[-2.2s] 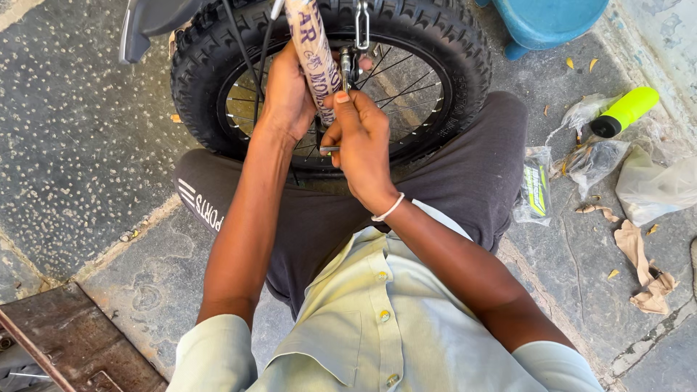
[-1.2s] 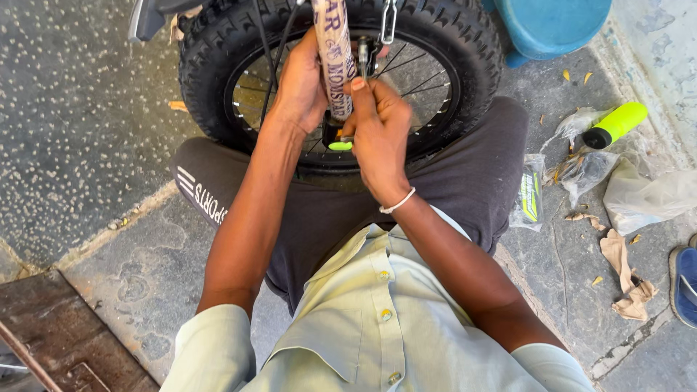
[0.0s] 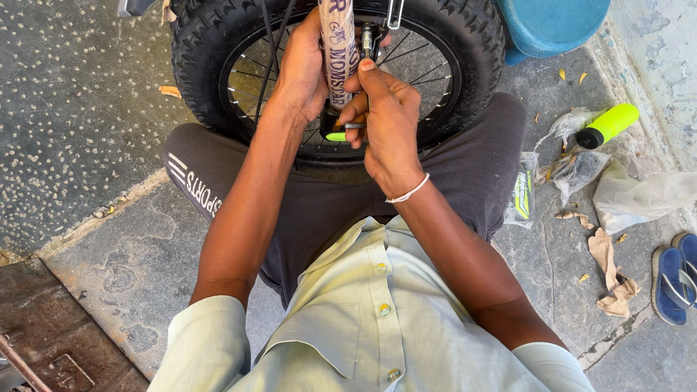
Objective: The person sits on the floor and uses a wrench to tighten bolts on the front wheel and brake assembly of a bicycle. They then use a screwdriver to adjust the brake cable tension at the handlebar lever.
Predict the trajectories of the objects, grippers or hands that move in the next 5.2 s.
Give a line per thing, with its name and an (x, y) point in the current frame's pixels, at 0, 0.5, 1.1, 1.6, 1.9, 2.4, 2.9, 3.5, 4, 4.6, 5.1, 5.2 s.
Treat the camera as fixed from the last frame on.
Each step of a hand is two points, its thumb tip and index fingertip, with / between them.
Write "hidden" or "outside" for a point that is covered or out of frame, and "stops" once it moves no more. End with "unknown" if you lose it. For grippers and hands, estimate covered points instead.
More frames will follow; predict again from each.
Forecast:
bicycle with wrapped frame and fat tires: (339, 50) (337, 48) (342, 50) (337, 50) (338, 50) (340, 49) (339, 49) (336, 52) (334, 58) (318, 45) (314, 48) (321, 58)
metal hex key: (366, 89) (366, 87) (369, 89) (365, 90) (364, 88) (367, 83) (363, 88) (367, 87) hidden hidden (561, 62) (521, 73)
left hand: outside/(373, 19) outside/(374, 29) outside/(360, 18) outside/(362, 18) outside/(358, 20) (318, 1)/(364, 18) (321, 0)/(352, 24) (319, 6)/(348, 23) (318, 12)/(352, 23) (307, 11)/(347, 29) (306, 35)/(332, 54) (310, 42)/(339, 61)
right hand: (369, 60)/(350, 88) (380, 63)/(358, 85) (367, 61)/(351, 87) (366, 59)/(348, 90) (363, 61)/(349, 90) (403, 71)/(341, 99) (368, 121)/(345, 129) (372, 93)/(357, 105) outside/(418, 26) (503, 86)/(502, 79) (531, 64)/(522, 58) (439, 120)/(432, 117)

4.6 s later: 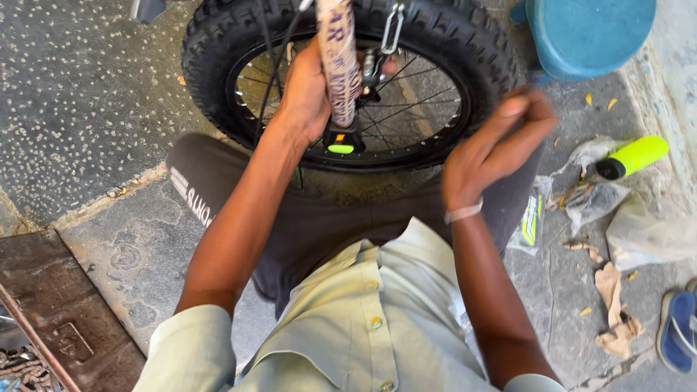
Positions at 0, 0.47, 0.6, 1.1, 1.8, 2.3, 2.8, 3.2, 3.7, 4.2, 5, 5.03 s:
bicycle with wrapped frame and fat tires: (339, 59) (335, 62) (341, 71) (357, 77) (352, 76) (351, 77) (348, 76) (349, 73) (342, 75) (335, 60) (252, 43) (258, 42)
metal hex key: hidden (584, 75) (540, 86) (401, 122) (401, 116) (397, 118) (393, 129) (399, 125) (394, 127) (391, 114) (470, 53) (473, 51)
left hand: (329, 28)/(366, 44) (327, 51)/(351, 68) (331, 57)/(358, 75) (349, 74)/(383, 78) (351, 71)/(372, 78) (346, 64)/(377, 73) (340, 63)/(368, 71) (339, 59)/(370, 69) (337, 58)/(362, 71) (333, 61)/(359, 69) (250, 99)/(246, 87) (252, 98)/(248, 86)
right hand: (518, 99)/(519, 92) (551, 77)/(542, 71) (452, 132)/(447, 129) (405, 131)/(387, 136) (397, 126)/(401, 121) (391, 127)/(398, 119) (387, 143)/(396, 158) (417, 143)/(391, 142) (402, 150)/(396, 167) (391, 142)/(378, 149) (472, 72)/(458, 86) (468, 75)/(456, 85)

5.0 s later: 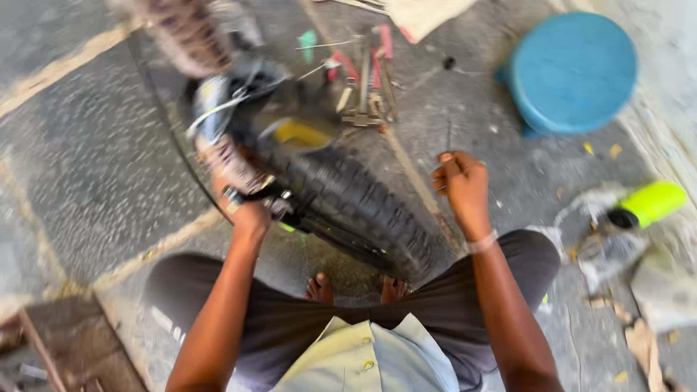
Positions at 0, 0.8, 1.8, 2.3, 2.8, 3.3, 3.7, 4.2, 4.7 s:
bicycle with wrapped frame and fat tires: (251, 128) (242, 163) (157, 206) (174, 205) (191, 188) (188, 138) (185, 133) (211, 133) (217, 123)
left hand: (242, 176)/(240, 165) (240, 219)/(243, 211) (205, 230)/(203, 223) (195, 237)/(191, 230) (196, 211)/(191, 200) (160, 192)/(169, 184) (148, 193)/(177, 181) (185, 190)/(202, 180) (186, 178)/(196, 166)
right hand: (444, 163)/(433, 170) (327, 102)/(335, 103) (347, 101)/(347, 92) (355, 103)/(346, 95) (355, 113)/(344, 103) (357, 107)/(351, 78) (359, 80)/(358, 82) (326, 75)/(322, 78) (310, 46)/(307, 54)

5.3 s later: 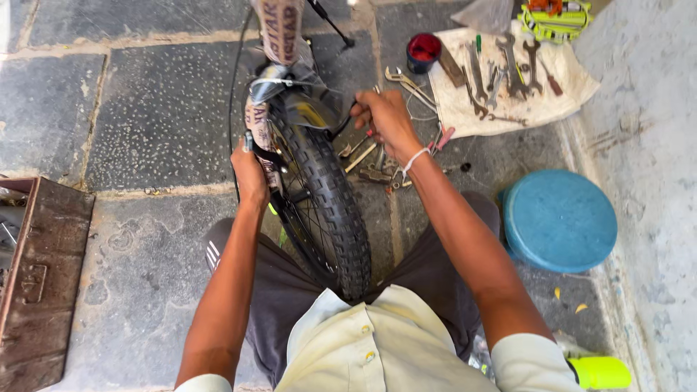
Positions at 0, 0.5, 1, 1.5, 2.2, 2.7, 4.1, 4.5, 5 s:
bicycle with wrapped frame and fat tires: (285, 98) (289, 89) (74, 329) (74, 329) (74, 329) (74, 329) (74, 329) (117, 288) (129, 263)
black brake cable with metal ends: hidden hidden (181, 22) (197, 110) (193, 171) (194, 172) (341, 306) (337, 310) (292, 293)
left hand: (249, 136)/(264, 137) (264, 120)/(266, 111) (152, 123)/(136, 93) (124, 181)/(121, 146) (85, 230)/(62, 199) outside unknown
right hand: (363, 96)/(360, 111) (375, 86)/(374, 98) (429, 78)/(444, 63) (301, 101)/(290, 57) (411, 200)/(402, 170) (342, 208)/(330, 187) (145, 174)/(137, 144) (130, 145)/(111, 114) outside

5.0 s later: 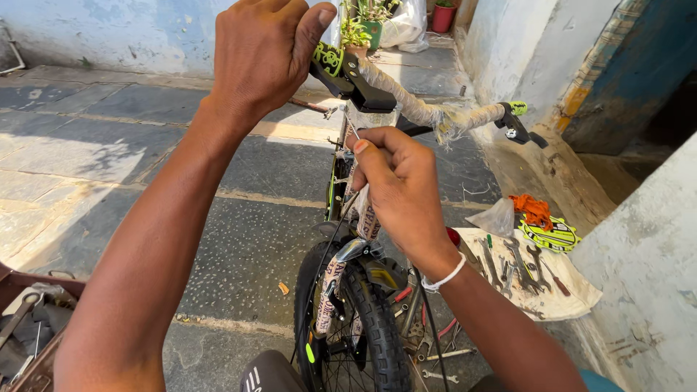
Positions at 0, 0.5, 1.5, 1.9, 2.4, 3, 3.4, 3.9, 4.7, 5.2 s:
bicycle with wrapped frame and fat tires: (359, 234) (337, 208) (334, 212) (369, 204) (435, 192) (444, 200) (441, 201) (438, 200) (446, 199) (440, 196)
black brake cable with metal ends: (425, 299) (363, 230) (332, 210) (460, 211) (463, 208) (429, 203) stops
left hand: (324, 16)/(294, 43) outside outside/(291, 22) (337, 9)/(297, 22) (382, 54)/(376, 19) (363, 121)/(388, 57) (366, 81)/(372, 62) (363, 82)/(369, 74) (367, 82)/(380, 71) (365, 82)/(371, 74)
right hand: (362, 145)/(348, 146) (358, 107)/(343, 107) (340, 94)/(327, 86) (392, 96)/(377, 103) (404, 108)/(383, 117) (390, 66)/(385, 94) (389, 61)/(382, 93) (392, 65)/(392, 96) (391, 69)/(403, 96) (385, 66)/(381, 79)

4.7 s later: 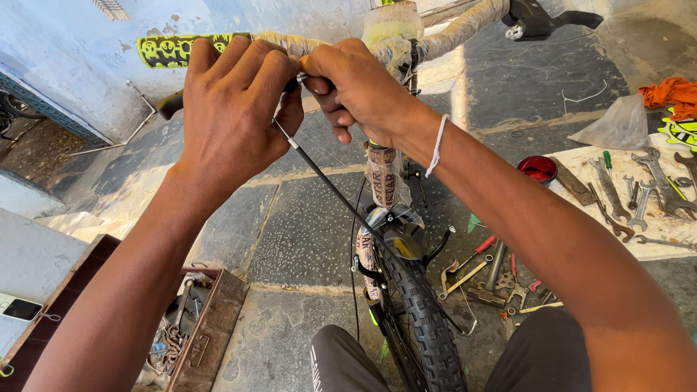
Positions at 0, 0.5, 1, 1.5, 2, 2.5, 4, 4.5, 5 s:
bicycle with wrapped frame and fat tires: (384, 203) (381, 199) (381, 202) (378, 202) (379, 202) (378, 201) (368, 193) (355, 194) (369, 197)
black brake cable with metal ends: (357, 216) (357, 216) (357, 216) (357, 216) (357, 216) (357, 216) (408, 167) (445, 112) (492, 129)
left hand: (282, 86)/(283, 75) (283, 85)/(276, 80) (281, 87)/(278, 80) (278, 88)/(279, 74) (273, 88)/(277, 76) (271, 89)/(278, 80) (287, 93)/(274, 36) (286, 97)/(258, 50) (216, 92)/outside
right hand: (314, 62)/(332, 90) (299, 63)/(305, 76) (303, 77)/(309, 85) (305, 79)/(311, 82) (298, 76)/(296, 78) (299, 77)/(298, 80) (336, 104)/(332, 113) (390, 68)/(363, 47) (373, 53)/(363, 25)

